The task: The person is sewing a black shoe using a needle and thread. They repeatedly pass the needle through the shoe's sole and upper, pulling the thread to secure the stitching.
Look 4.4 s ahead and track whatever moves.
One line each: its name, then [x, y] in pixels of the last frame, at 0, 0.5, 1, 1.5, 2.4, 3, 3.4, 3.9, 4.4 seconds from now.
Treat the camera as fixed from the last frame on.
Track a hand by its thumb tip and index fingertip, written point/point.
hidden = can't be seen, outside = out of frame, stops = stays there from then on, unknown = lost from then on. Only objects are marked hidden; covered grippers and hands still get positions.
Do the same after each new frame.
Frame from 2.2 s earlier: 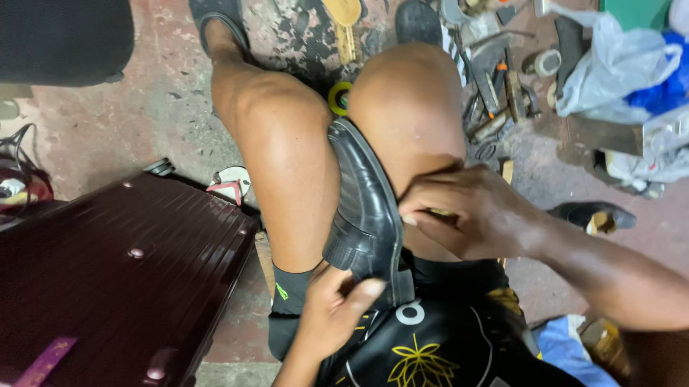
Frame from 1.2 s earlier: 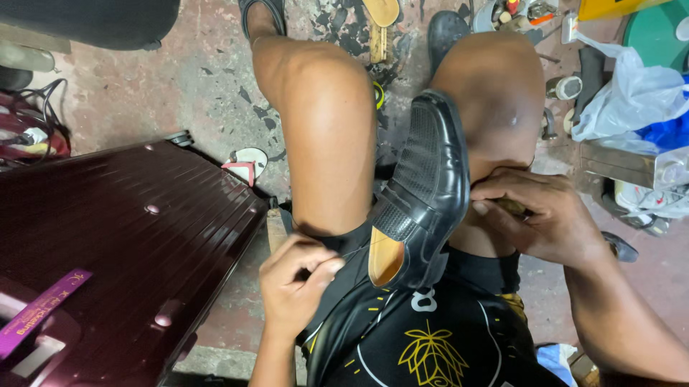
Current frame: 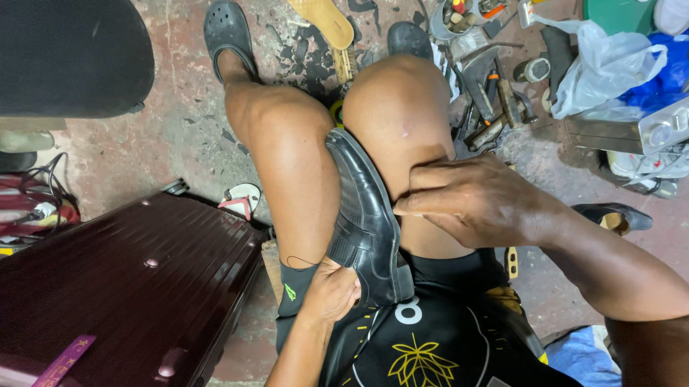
black leather shoe: [366, 220] [365, 224] [367, 222] [366, 217] [377, 208] [366, 202] [363, 197] [372, 214] [366, 218]
stitching awl needle: hidden hidden [408, 207] [428, 218] [461, 238] [514, 129] [503, 145] [487, 168] [467, 196]
black thread: [299, 263] [443, 172] [296, 265] [429, 199] [421, 235] [436, 200] [434, 200] [417, 208] [425, 200]
left hand: [357, 266]/[369, 242] [363, 270]/[369, 246] [358, 263]/[364, 256] [331, 277]/[327, 260] [382, 240]/[392, 200] [422, 255]/[393, 186] [424, 251]/[393, 180] [380, 263]/[380, 210] [335, 279]/[328, 277]
right hand: [428, 219]/[401, 209] [424, 223]/[409, 211] [409, 220]/[446, 209] [464, 186]/[513, 183] [439, 258]/[433, 239] [524, 130]/[525, 129] [682, 139]/[678, 118] [437, 203]/[423, 174] [470, 207]/[453, 162]

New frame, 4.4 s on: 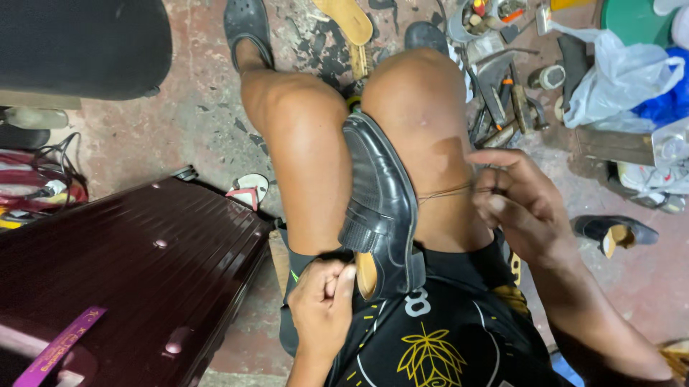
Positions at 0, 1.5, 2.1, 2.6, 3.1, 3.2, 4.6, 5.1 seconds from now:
black leather shoe: [381, 210] [382, 207] [376, 212] [374, 212] [379, 212] [378, 213] [365, 246] [363, 238]
stitching awl needle: [487, 190] [445, 206] [431, 201] [505, 175] [446, 175] [446, 174] [355, 241] [363, 233]
black thread: [444, 192] [420, 195] [477, 177] [443, 198] [441, 168] [442, 169] [459, 173] [460, 172]
left hand: [347, 267]/[340, 266] [371, 258]/[367, 264] [367, 248]/[372, 233] [363, 261]/[372, 240] [367, 255]/[384, 251] [367, 255]/[383, 256] [327, 299]/[361, 234] [335, 295]/[362, 231]
right hand: [489, 201]/[475, 156] [405, 226]/[409, 177] [419, 232]/[422, 181] [483, 185]/[485, 190] [425, 180]/[435, 191] [423, 174]/[434, 186] [392, 252]/[366, 235] [402, 245]/[373, 228]

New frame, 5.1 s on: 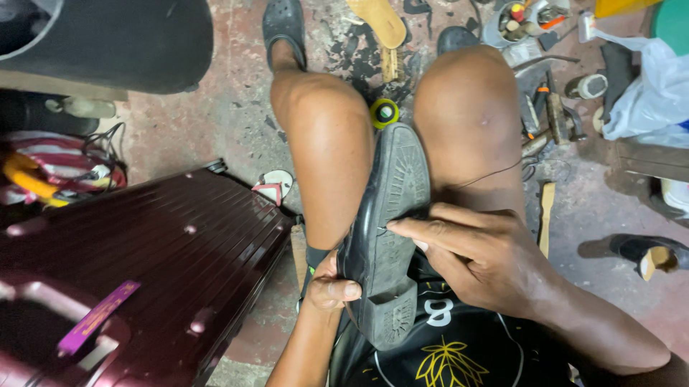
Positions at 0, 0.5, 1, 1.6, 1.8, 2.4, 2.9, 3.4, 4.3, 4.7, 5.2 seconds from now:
black leather shoe: [385, 236] [389, 219] [386, 216] [394, 210] [398, 213] [403, 217] [395, 224] [391, 226] stops
stitching awl needle: [388, 229] [424, 207] [412, 205] [466, 208] [472, 213] [481, 212] [485, 216] hidden hidden hidden [432, 211]
left hand: [354, 291]/[385, 230] [398, 279]/[399, 260] [403, 279]/[397, 274] [347, 279]/[358, 277] [279, 265]/[292, 277] [352, 278]/[349, 272] [360, 271]/[369, 277] [382, 262]/[390, 239] [384, 260]/[389, 239] [370, 262]/[377, 249] [374, 266]/[378, 240]
right hand: [426, 243]/[398, 224] [455, 216]/[429, 200] [444, 209]/[418, 199] [440, 214]/[428, 203] [449, 216]/[435, 205] [454, 216]/[439, 205] [459, 217]/[438, 204] [466, 215]/[435, 202] [468, 216]/[438, 204] [442, 224]/[445, 211] [442, 209]/[481, 200]

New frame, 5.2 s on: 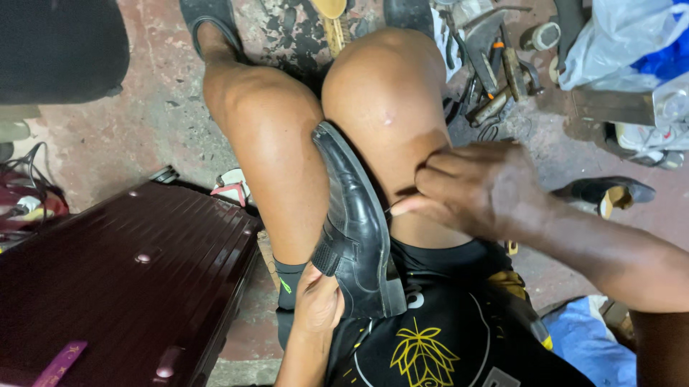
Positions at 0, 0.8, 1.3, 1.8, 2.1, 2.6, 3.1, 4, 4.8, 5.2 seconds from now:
black leather shoe: [355, 224] [355, 180] [365, 197] [348, 182] [341, 179] [345, 177] [356, 221] stops
stitching awl needle: [390, 209] [445, 218] [490, 226] [452, 229] [431, 231] [400, 234] [443, 198] [411, 206] [424, 217] [405, 215]
black thread: [442, 165] [442, 181] [433, 228] [420, 173] [418, 187] [400, 242] [412, 199] [406, 189] [400, 198] [449, 176]
left hand: [343, 266]/[343, 238] [415, 218]/[412, 207] [382, 250]/[403, 202] [411, 256]/[372, 169] [410, 258]/[368, 168] [406, 247]/[370, 177] [339, 272]/[304, 240] [282, 296]/[272, 326] [337, 264]/[347, 264] [337, 263]/[348, 244]
right hand: [400, 206]/[438, 189] [439, 222]/[450, 199] [453, 242]/[446, 231] [503, 101]/[510, 90] [653, 110]/[656, 103] [425, 219]/[406, 186] [453, 204]/[426, 162] [369, 245]/[371, 180] [396, 254]/[391, 166] [391, 254]/[387, 177]

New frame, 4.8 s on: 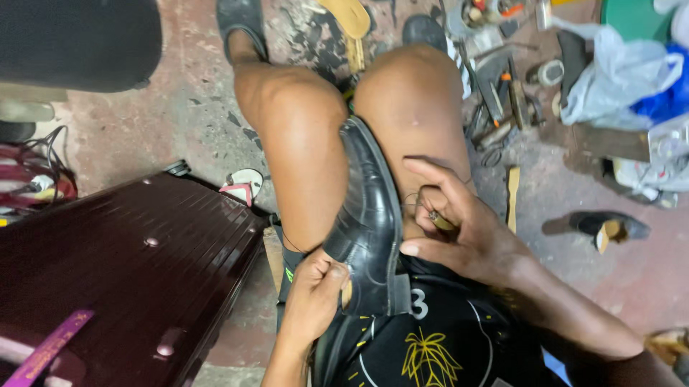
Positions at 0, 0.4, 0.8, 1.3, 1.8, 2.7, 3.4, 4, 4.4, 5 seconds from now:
black leather shoe: [368, 220] [364, 223] [368, 223] [366, 224] [370, 216] [339, 239] [342, 233] [343, 232] stops
stitching awl needle: [437, 218] [418, 215] [496, 195] hidden hidden [423, 184] [318, 296] [321, 288] [325, 277] [329, 264]
black thread: [412, 202] [461, 185] [423, 209] [438, 162] [431, 149] [366, 202] [385, 187] [389, 186] [393, 183] [395, 179]
left hand: [344, 264]/[353, 265] [344, 263]/[357, 245] [349, 283]/[354, 241] [342, 273]/[362, 253] [369, 281]/[362, 239] [297, 291]/[333, 232] [297, 283]/[336, 219] [301, 281]/[332, 215] [303, 279]/[337, 216] [306, 276]/[337, 212]
right hand: [407, 251]/[409, 168] [403, 251]/[405, 179] [459, 205]/[462, 207] [423, 171]/[432, 190] [400, 160]/[415, 182] [439, 204]/[429, 178] [355, 297]/[328, 292] [358, 291]/[331, 284] [361, 286]/[336, 274] [358, 272]/[342, 261]

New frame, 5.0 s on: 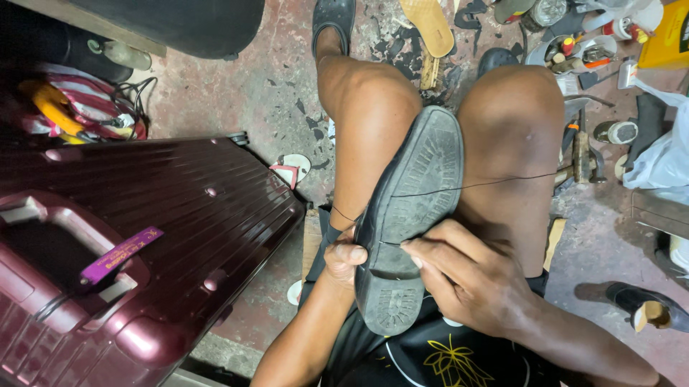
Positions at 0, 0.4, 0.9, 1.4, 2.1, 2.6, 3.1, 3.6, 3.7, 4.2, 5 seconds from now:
black leather shoe: [407, 220] [406, 221] [408, 224] [407, 227] [407, 231] [408, 226] [416, 214] [420, 212] [422, 209] [439, 211] [449, 216]
stitching awl needle: [393, 244] [397, 236] [404, 233] [409, 229] [424, 220] [444, 214] [459, 200] [453, 198] [451, 199] [525, 213] [542, 220]
black thread: [468, 186] [470, 185] [477, 187] [484, 188] [513, 183] [507, 188] [531, 183] [353, 225] [354, 223] hidden hidden
left hand: [360, 255]/[399, 205] [360, 258]/[400, 207] [363, 264]/[405, 220] [364, 269]/[402, 221] [370, 276]/[411, 223] [389, 278]/[406, 230] [422, 270]/[419, 248] [433, 268]/[427, 259] [433, 263]/[428, 252] [305, 245]/[314, 259] [329, 265]/[338, 268]
right hand: [419, 260]/[408, 244] [420, 251]/[412, 238] [427, 246]/[419, 234] [432, 244]/[424, 231] [453, 237]/[436, 217] [484, 238]/[457, 208] [490, 213]/[466, 195] [481, 206]/[458, 196] [472, 197]/[465, 199] [497, 214]/[491, 204] [510, 219]/[498, 204]

